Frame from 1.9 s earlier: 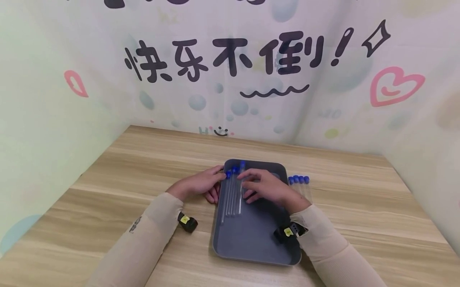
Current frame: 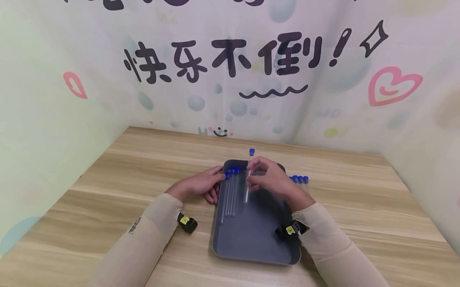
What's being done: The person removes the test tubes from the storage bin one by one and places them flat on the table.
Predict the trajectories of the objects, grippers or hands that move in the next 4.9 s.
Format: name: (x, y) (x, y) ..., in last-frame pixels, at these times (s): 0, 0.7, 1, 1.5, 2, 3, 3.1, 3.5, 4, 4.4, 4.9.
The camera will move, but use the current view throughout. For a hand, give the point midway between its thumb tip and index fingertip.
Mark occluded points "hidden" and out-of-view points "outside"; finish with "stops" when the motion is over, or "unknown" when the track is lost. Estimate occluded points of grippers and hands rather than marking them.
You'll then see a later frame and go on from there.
clear test tube with blue cap: (249, 176) (252, 173) (252, 172) (253, 171) (253, 172) (264, 169) (267, 168) (280, 169) (294, 174) (304, 176) (307, 178)
right hand: (247, 174) (249, 171) (249, 170) (250, 169) (250, 170) (259, 167) (262, 166) (274, 167) (289, 172) (299, 173) (302, 175)

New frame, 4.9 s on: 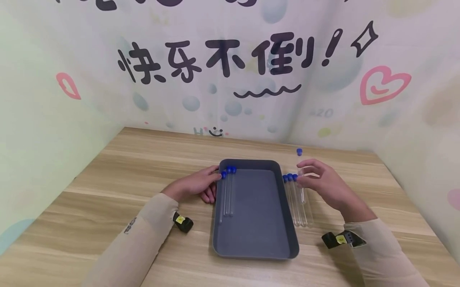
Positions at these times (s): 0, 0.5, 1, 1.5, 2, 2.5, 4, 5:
clear test tube with blue cap: (301, 176) (308, 177) (310, 181) (311, 184) (310, 189) (314, 192) (309, 195) (308, 195)
right hand: (295, 173) (302, 173) (305, 176) (305, 180) (304, 185) (304, 188) (306, 185) (295, 180)

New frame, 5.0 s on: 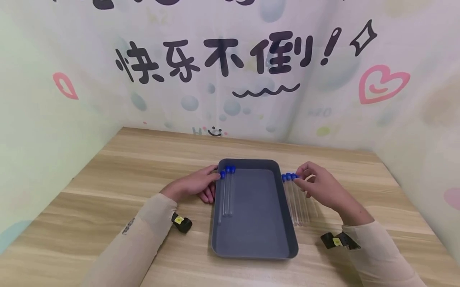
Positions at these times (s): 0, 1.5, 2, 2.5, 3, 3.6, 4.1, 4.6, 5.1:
right hand: (294, 179) (249, 163) (236, 166) (233, 172) (232, 175) stops

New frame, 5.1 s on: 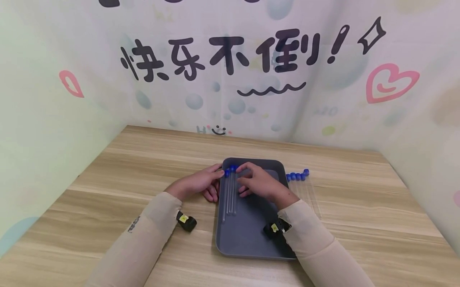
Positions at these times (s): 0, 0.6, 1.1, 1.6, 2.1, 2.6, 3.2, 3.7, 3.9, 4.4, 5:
clear test tube with blue cap: (234, 191) (234, 191) (234, 191) (235, 192) (236, 188) (239, 186) (241, 185) (241, 185) (241, 185) (242, 182) (242, 177)

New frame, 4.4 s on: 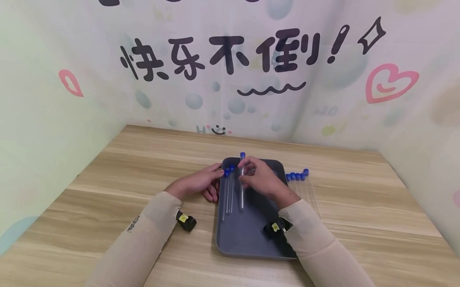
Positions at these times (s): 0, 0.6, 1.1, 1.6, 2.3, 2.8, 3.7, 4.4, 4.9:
clear test tube with blue cap: (242, 182) (242, 177) (243, 173) (241, 174) (243, 173) (256, 170) (287, 177) (301, 171) (308, 174)
right hand: (238, 172) (237, 167) (238, 164) (237, 164) (239, 161) (251, 158) (281, 166) (295, 161) (303, 162)

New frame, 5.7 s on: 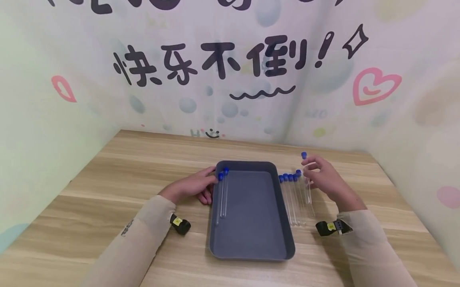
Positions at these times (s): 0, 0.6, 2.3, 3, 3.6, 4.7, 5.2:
clear test tube with blue cap: (307, 179) (312, 184) (310, 193) (315, 197) (315, 197) hidden hidden
right hand: (301, 166) (305, 171) (304, 180) (301, 169) (292, 168) (266, 170) (247, 164)

